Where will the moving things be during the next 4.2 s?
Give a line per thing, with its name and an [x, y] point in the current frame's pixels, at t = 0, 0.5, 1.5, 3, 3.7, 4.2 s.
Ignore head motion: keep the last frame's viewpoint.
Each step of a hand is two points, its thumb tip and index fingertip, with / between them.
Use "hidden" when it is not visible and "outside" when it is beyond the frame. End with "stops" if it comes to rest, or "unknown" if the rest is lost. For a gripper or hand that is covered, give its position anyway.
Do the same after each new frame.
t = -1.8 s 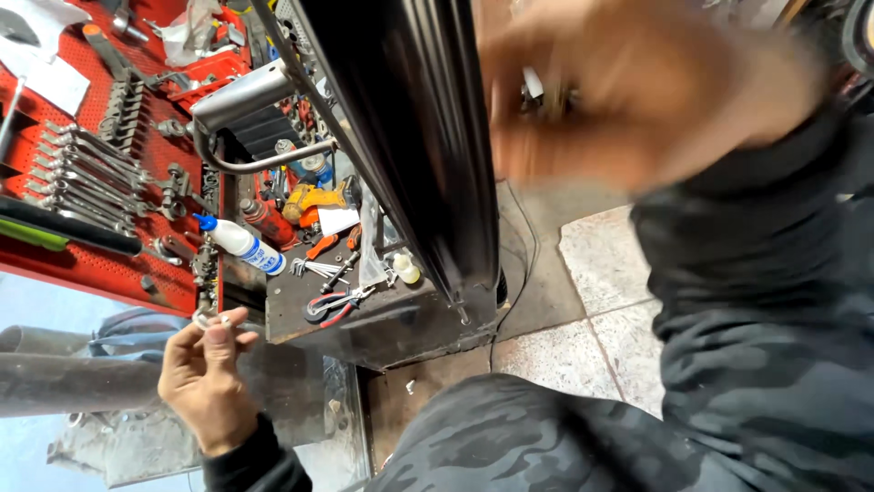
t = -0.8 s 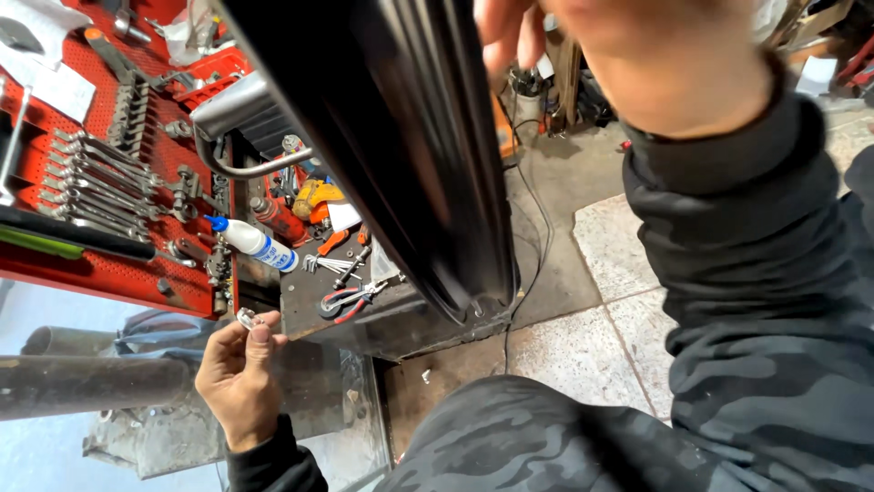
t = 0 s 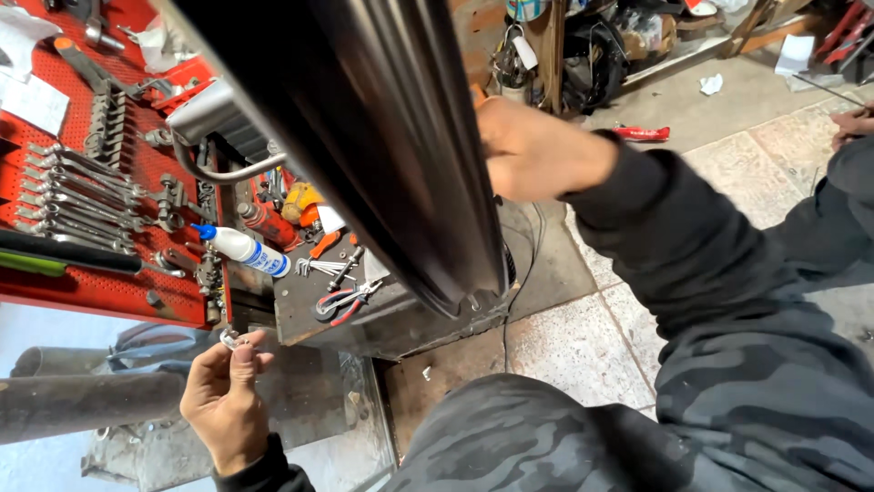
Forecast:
black and red spoked bicycle wheel: [376, 130] [496, 27] outside outside outside outside
small round metal spoke wrench: [232, 340] [316, 197] hidden hidden hidden hidden
left hand: [243, 347]/[239, 339] [336, 235]/[314, 212] unknown
right hand: [445, 169]/[433, 163] [498, 103]/[460, 80] outside outside [542, 84]/outside unknown

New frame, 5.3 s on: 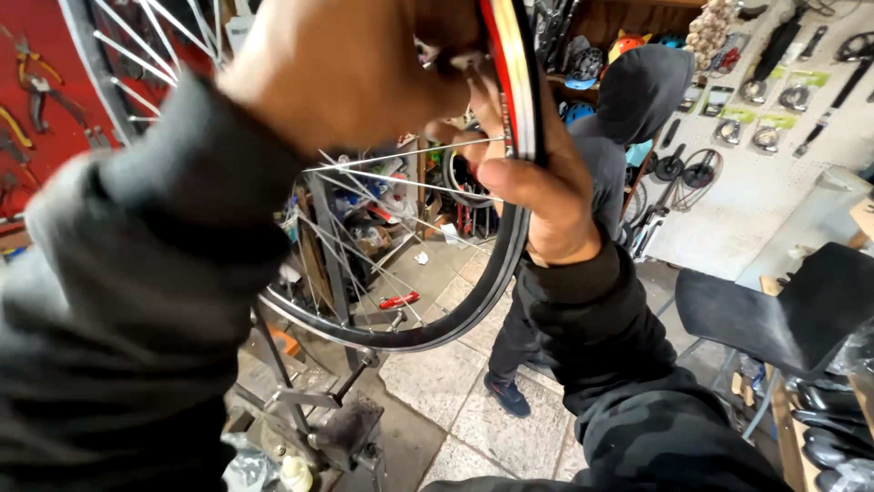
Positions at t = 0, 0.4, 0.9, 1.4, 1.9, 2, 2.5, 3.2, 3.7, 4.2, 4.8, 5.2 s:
black and red spoked bicycle wheel: [314, 157] [246, 166] [408, 216] [340, 292] [418, 187] [416, 208] [406, 287] [370, 318] [261, 367] [417, 304] [187, 365] [173, 384]
small round metal spoke wrench: hidden [417, 65] [427, 80] [437, 94] [448, 109] [444, 128] [236, 423] outside outside hidden hidden hidden
left hand: [461, 82]/[461, 37] [411, 78]/[416, 51] [367, 159]/[362, 169] [327, 170]/[325, 175] [460, 127]/[431, 111] [454, 146]/[435, 137] [252, 445]/[213, 423] outside outside outside [336, 466]/[330, 457] [342, 466]/[336, 438]
right hand: [493, 170]/[500, 45] [471, 186]/[456, 82] [425, 200]/[406, 138] [300, 210]/[306, 165] [435, 135]/[459, 95] [474, 178]/[464, 133] [465, 349]/[429, 352] [438, 369]/[433, 370] [341, 379]/[308, 368] [492, 342]/[439, 317] [343, 460]/[340, 456] [345, 463]/[334, 464]

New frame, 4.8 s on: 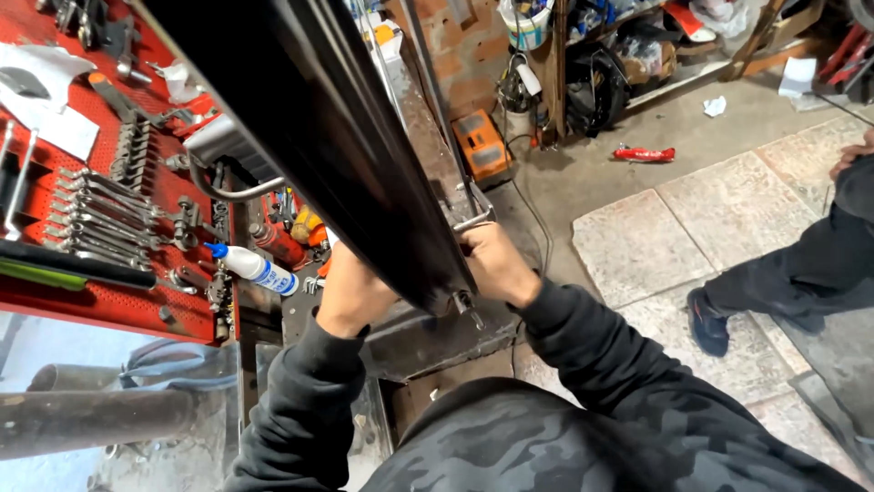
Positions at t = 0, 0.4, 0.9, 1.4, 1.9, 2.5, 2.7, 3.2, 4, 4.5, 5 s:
black and red spoked bicycle wheel: [335, 137] [332, 149] [318, 150] [307, 149] [350, 156] [363, 159] [353, 161] [324, 143] [313, 160] [306, 164] [331, 160]
small round metal spoke wrench: hidden hidden hidden hidden hidden hidden hidden [360, 289] [342, 298] stops
left hand: [412, 267]/[408, 258] [419, 269]/[419, 246] [418, 276]/[420, 256] [425, 284]/[425, 253] [420, 273]/[421, 248] [424, 275]/[424, 259] [435, 276]/[431, 262] [393, 276]/[393, 257] [366, 283]/[357, 284] [367, 285]/[358, 285] [371, 285]/[349, 297]
right hand: [439, 265]/[438, 260] [447, 267]/[438, 263] [454, 268]/[437, 258] [453, 271]/[439, 260] [453, 269]/[441, 268] [445, 264]/[431, 262] [443, 277]/[436, 263] [447, 184]/[425, 139] [440, 177]/[429, 160] [453, 153]/[384, 133] [443, 177]/[442, 200]

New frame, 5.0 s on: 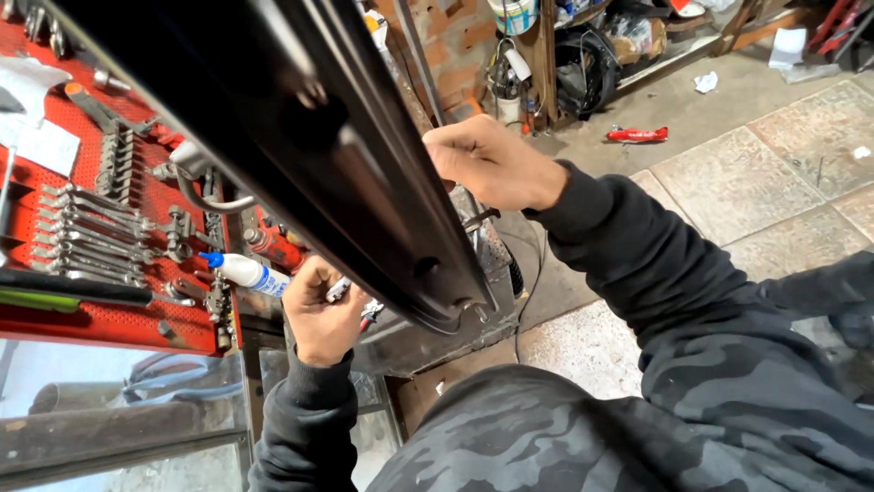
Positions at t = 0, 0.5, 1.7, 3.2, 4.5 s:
black and red spoked bicycle wheel: [314, 144] [522, 55] outside outside outside
small round metal spoke wrench: [339, 290] [363, 185] hidden outside hidden
left hand: [364, 272]/[342, 285] [351, 189]/[368, 186] unknown
right hand: [431, 156]/[432, 181] [447, 138]/[439, 167] outside unknown

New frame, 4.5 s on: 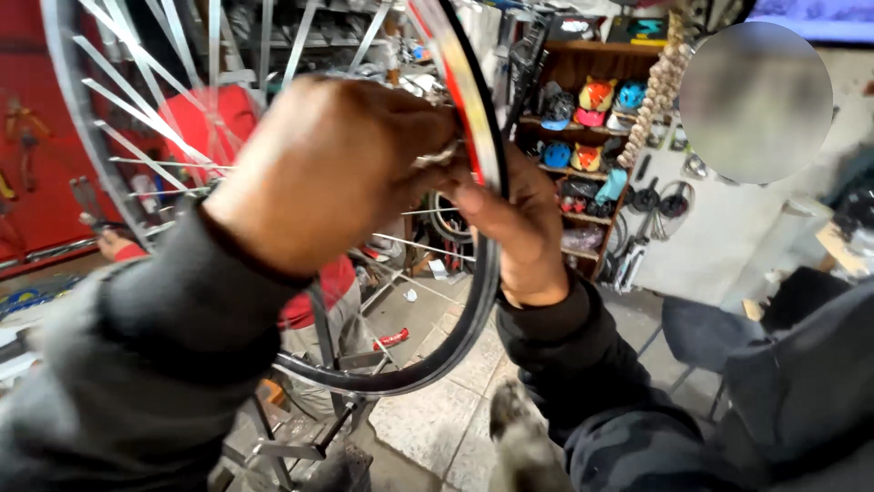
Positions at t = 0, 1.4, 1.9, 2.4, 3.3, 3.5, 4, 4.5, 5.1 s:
black and red spoked bicycle wheel: [273, 171] [393, 205] [403, 255] [376, 333] [310, 367] [306, 365] [282, 386] [264, 400] [306, 376]
small round metal spoke wrench: [440, 157] [452, 177] [309, 194] outside outside outside outside outside outside
left hand: [443, 186]/[449, 143] [443, 156]/[443, 159] [348, 233]/[301, 203] outside outside outside outside outside outside
right hand: [473, 191]/[449, 131] [469, 228]/[483, 183] [484, 349]/[403, 304] [421, 337]/[336, 370] [339, 323]/[301, 334] [357, 318]/[322, 321] [343, 348]/[315, 329] [311, 367]/[285, 360] [294, 394]/[278, 400]

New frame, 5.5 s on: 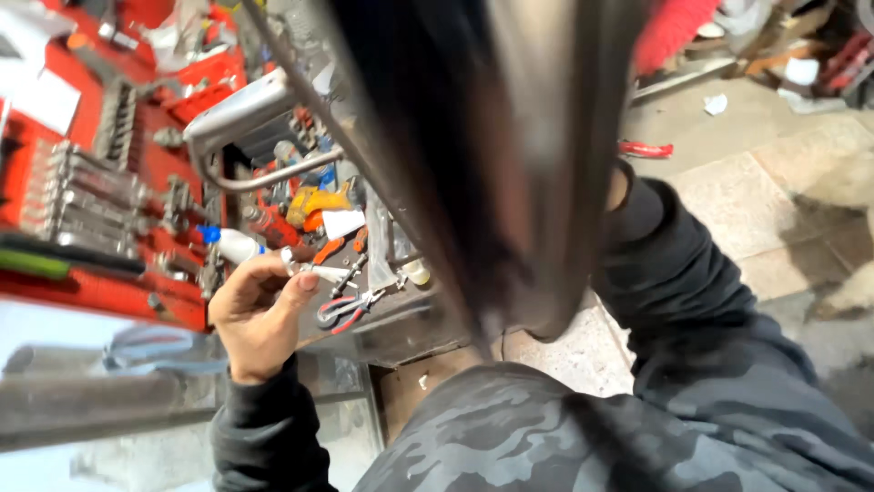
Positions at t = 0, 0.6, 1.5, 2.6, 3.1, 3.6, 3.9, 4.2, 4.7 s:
black and red spoked bicycle wheel: [478, 150] [290, 157] [352, 160] [291, 132] [302, 160] [284, 186] [281, 184] [284, 188] [303, 175]
small round metal spoke wrench: [294, 262] [302, 273] [316, 288] [418, 279] [422, 277] [426, 275] hidden hidden hidden
left hand: [304, 282]/[292, 277] [299, 285]/[293, 275] [325, 295]/[321, 285] [431, 290]/[427, 259] [435, 283]/[427, 247] [388, 289]/[379, 252] [378, 291]/[368, 251] [370, 293]/[361, 248] [345, 285]/[333, 243]
right hand: [457, 181]/[443, 190] [461, 126]/[445, 114] [484, 165]/[480, 197] [462, 277]/[452, 269] [473, 272]/[467, 266] [450, 277]/[445, 272] [456, 277]/[456, 262] [507, 281]/[499, 273] [540, 245]/[497, 248]

